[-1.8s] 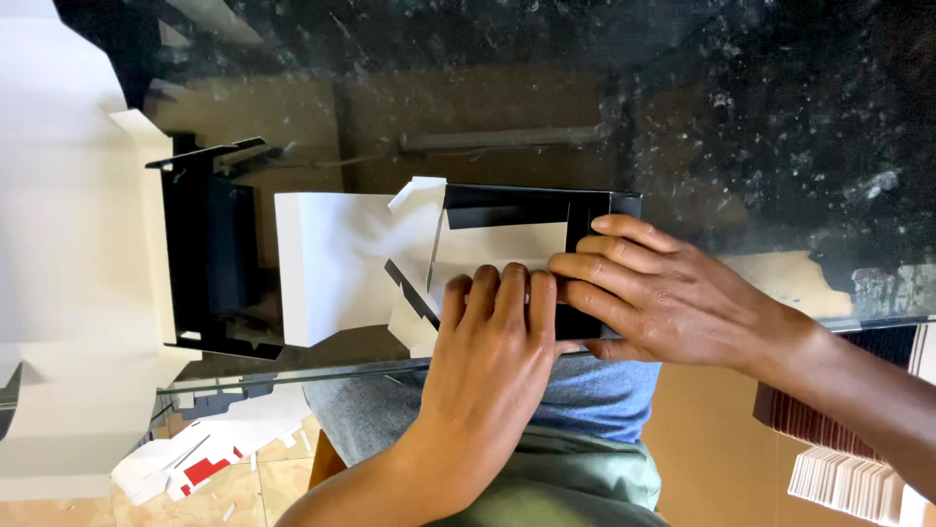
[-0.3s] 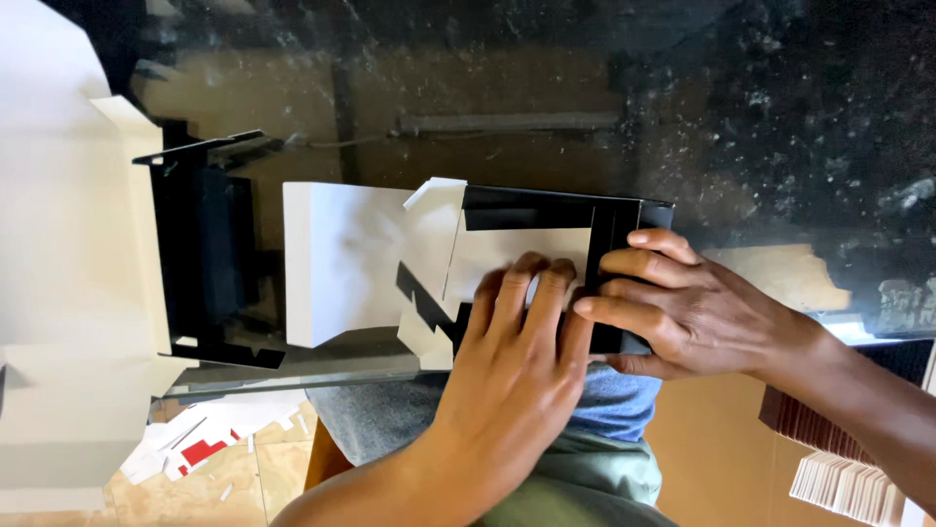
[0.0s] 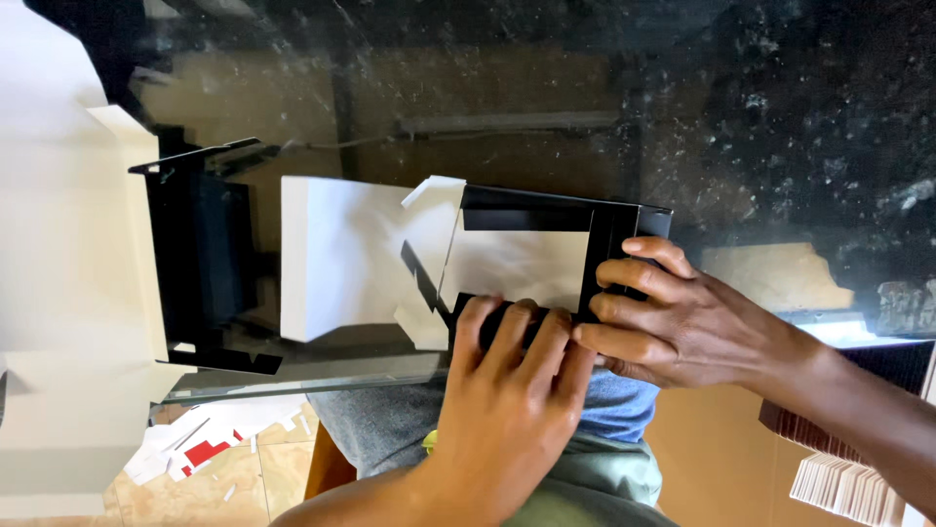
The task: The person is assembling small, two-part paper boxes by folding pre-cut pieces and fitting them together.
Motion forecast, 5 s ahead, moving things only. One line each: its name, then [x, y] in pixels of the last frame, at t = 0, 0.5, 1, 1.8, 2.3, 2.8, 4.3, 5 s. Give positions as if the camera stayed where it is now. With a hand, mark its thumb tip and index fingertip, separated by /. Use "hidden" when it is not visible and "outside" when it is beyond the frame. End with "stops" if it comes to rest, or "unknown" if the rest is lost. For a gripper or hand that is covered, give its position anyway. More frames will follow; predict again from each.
black paper box with white interior: [515, 271] [523, 253] [527, 250] [529, 244] [531, 241] [527, 239] [511, 264] [522, 284]
left hand: [565, 340]/[576, 339] [469, 355]/[508, 318] [476, 193]/[475, 172] [461, 184]/[469, 185] [475, 162]/[495, 179] [482, 172]/[497, 170] [408, 180]/[472, 172] [464, 215]/[491, 177]
right hand: [592, 332]/[583, 327] [693, 363]/[713, 297] [596, 178]/[601, 174] [592, 180]/[596, 172] [672, 151]/[646, 90] [592, 163]/[579, 126] [552, 194]/[532, 193] [551, 196]/[608, 140]

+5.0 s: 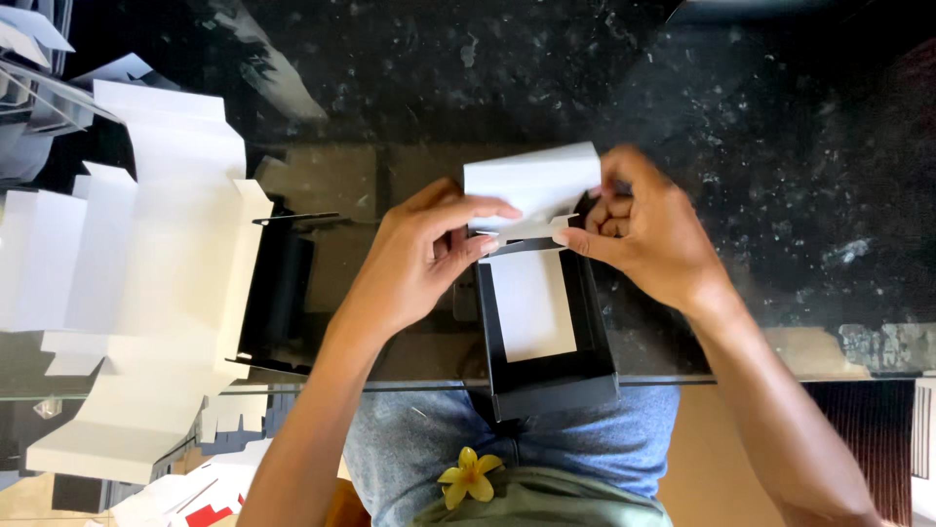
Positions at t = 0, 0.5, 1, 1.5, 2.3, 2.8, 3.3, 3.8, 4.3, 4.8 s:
black paper box with white interior: [537, 300] [544, 316] [543, 320] [550, 328] [552, 331] [537, 331] [598, 337] [625, 297] [627, 283] [587, 271]
left hand: [495, 243]/[516, 217] [478, 274]/[486, 275] [505, 269]/[510, 251] [509, 288]/[532, 234] [501, 258]/[512, 265] [499, 265]/[505, 255] [543, 330]/[538, 255] [554, 334]/[580, 339] [561, 342]/[571, 347] [601, 363]/[601, 331]
right hand: [559, 239]/[599, 199] [570, 236]/[563, 217] [606, 250]/[566, 212] [568, 287]/[561, 243] [567, 266]/[550, 232] [570, 274]/[564, 244] [578, 270]/[546, 240] [614, 268]/[578, 206] [770, 323]/[743, 317] [656, 360]/[637, 322]

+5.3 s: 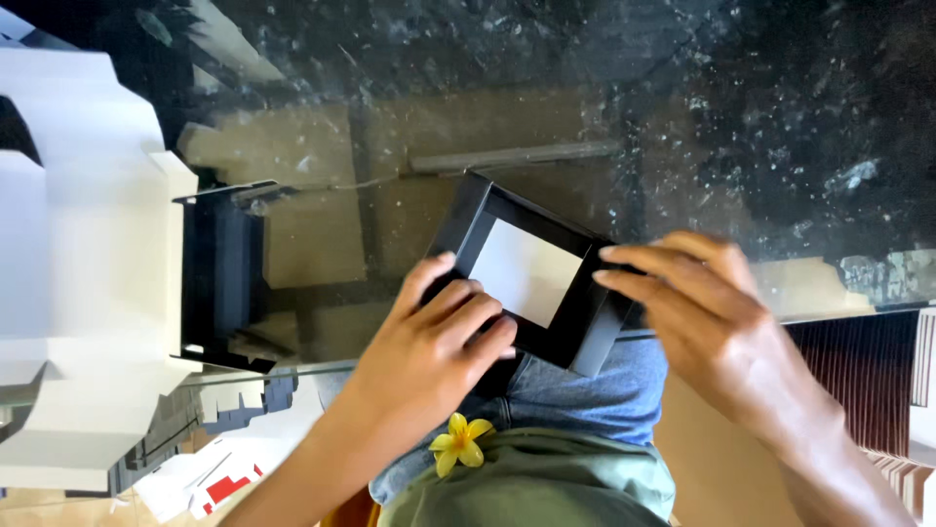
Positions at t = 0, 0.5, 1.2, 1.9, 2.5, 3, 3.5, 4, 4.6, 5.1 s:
black paper box with white interior: [532, 274] [524, 261] [506, 223] [496, 220] [496, 218] [496, 218] [498, 220] [497, 222] [504, 223] [504, 227]
left hand: [507, 337]/[497, 339] [501, 326]/[511, 320] [534, 352]/[523, 275] [527, 315]/[524, 251] [532, 320]/[520, 244] [520, 312]/[506, 271] [531, 323]/[514, 283] [510, 282]/[515, 298] [510, 286]/[508, 294] [506, 297]/[512, 301]
right hand: [648, 294]/[614, 273] [561, 385]/[563, 342] [551, 367]/[544, 278] [534, 360]/[532, 261] [515, 348]/[514, 258] [517, 353]/[552, 274] [513, 350]/[558, 280] [514, 338]/[548, 283] [521, 339]/[541, 312] [531, 309]/[548, 321]

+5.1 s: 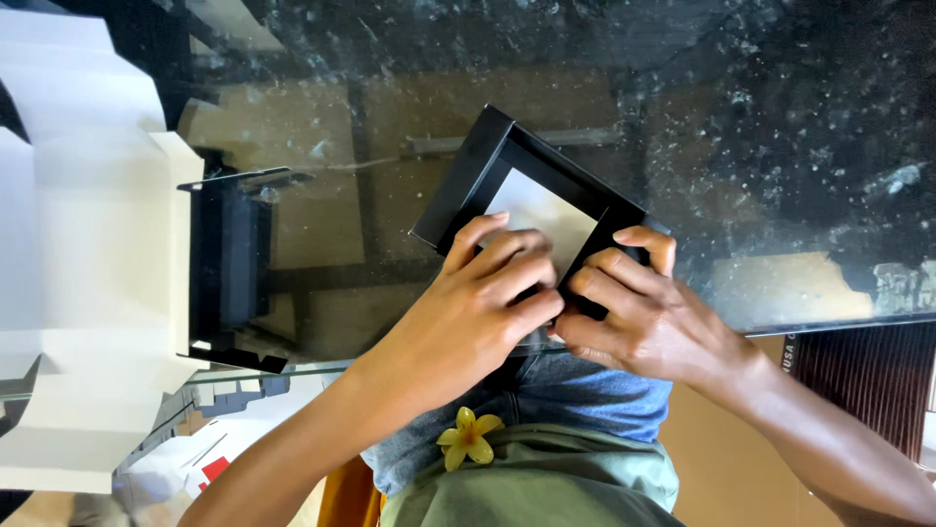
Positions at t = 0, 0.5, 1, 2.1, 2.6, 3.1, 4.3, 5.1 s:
black paper box with white interior: [537, 228] [540, 229] [872, 136] outside outside outside outside outside
left hand: [533, 301]/[541, 305] [547, 308]/[558, 309] [489, 262]/[506, 241] [491, 254]/[500, 231] [490, 256]/[499, 230] [393, 356]/[401, 341] [300, 340]/[301, 323] [291, 346]/[297, 331]
right hand: [559, 314]/[575, 326] [561, 328]/[563, 247] [822, 231]/[847, 192] [913, 80]/outside [905, 80]/outside [840, 155]/outside [927, 89]/outside [919, 86]/outside

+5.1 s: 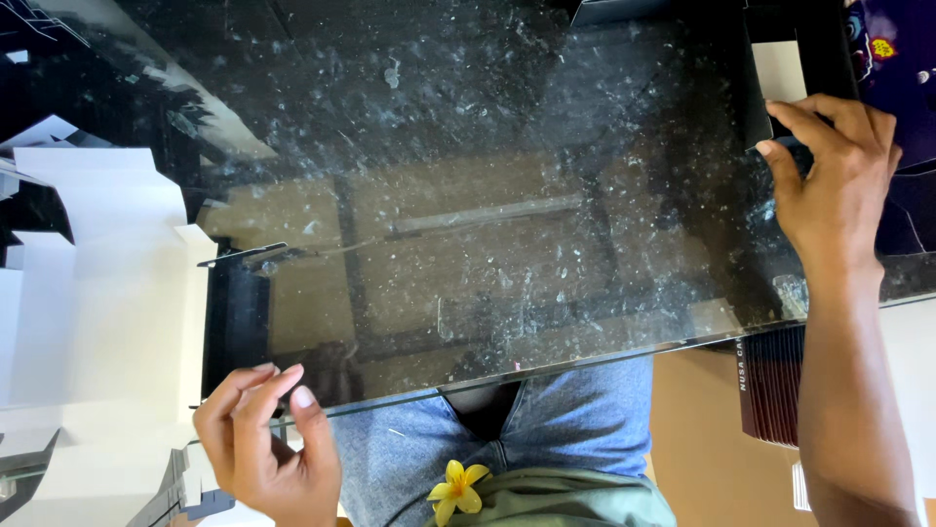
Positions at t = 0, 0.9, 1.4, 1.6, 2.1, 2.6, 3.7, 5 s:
black and white die-cut box blank: [117, 325] [117, 325] [83, 351] [198, 338] [395, 348] [484, 361] stops
left hand: [289, 387]/[294, 374] [277, 393]/[279, 381] [206, 389]/[114, 336] [340, 413]/[299, 347] [247, 360]/[273, 351] [429, 363]/[424, 331] [461, 332]/[431, 298] [434, 302]/[448, 301]

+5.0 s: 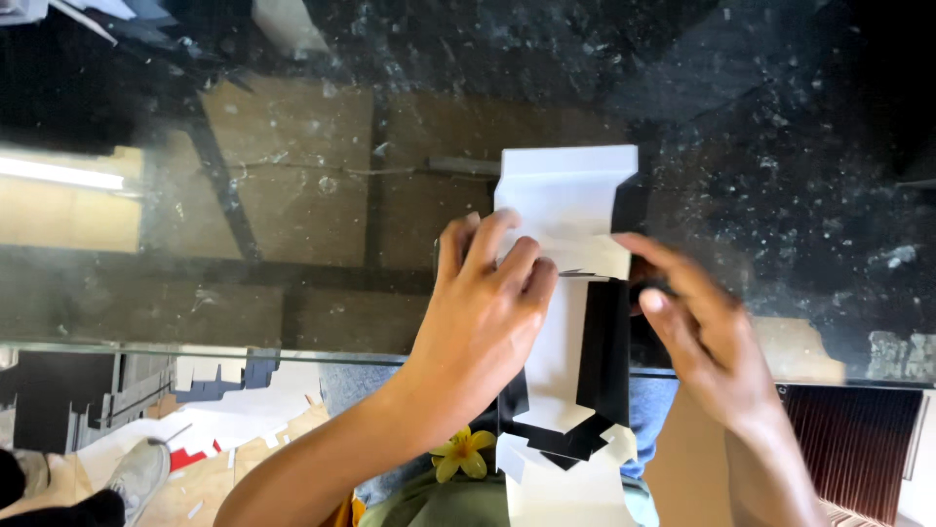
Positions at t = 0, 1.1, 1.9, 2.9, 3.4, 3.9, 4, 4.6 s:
black and white die-cut box blank: [559, 348] [537, 324] [543, 335] [573, 374] stops
left hand: [511, 273]/[528, 276] [523, 249]/[530, 217] [509, 266]/[517, 213] [504, 315]/[539, 281] [537, 306]/[535, 307] [519, 278]/[556, 260] [517, 273]/[553, 273] [533, 274]/[553, 285]
right hand: [648, 300]/[634, 268] [582, 259]/[565, 246] [582, 265]/[565, 253] [635, 263]/[579, 249] [614, 314]/[592, 261] [589, 308]/[584, 247] [596, 302]/[593, 250] [619, 303]/[609, 251]

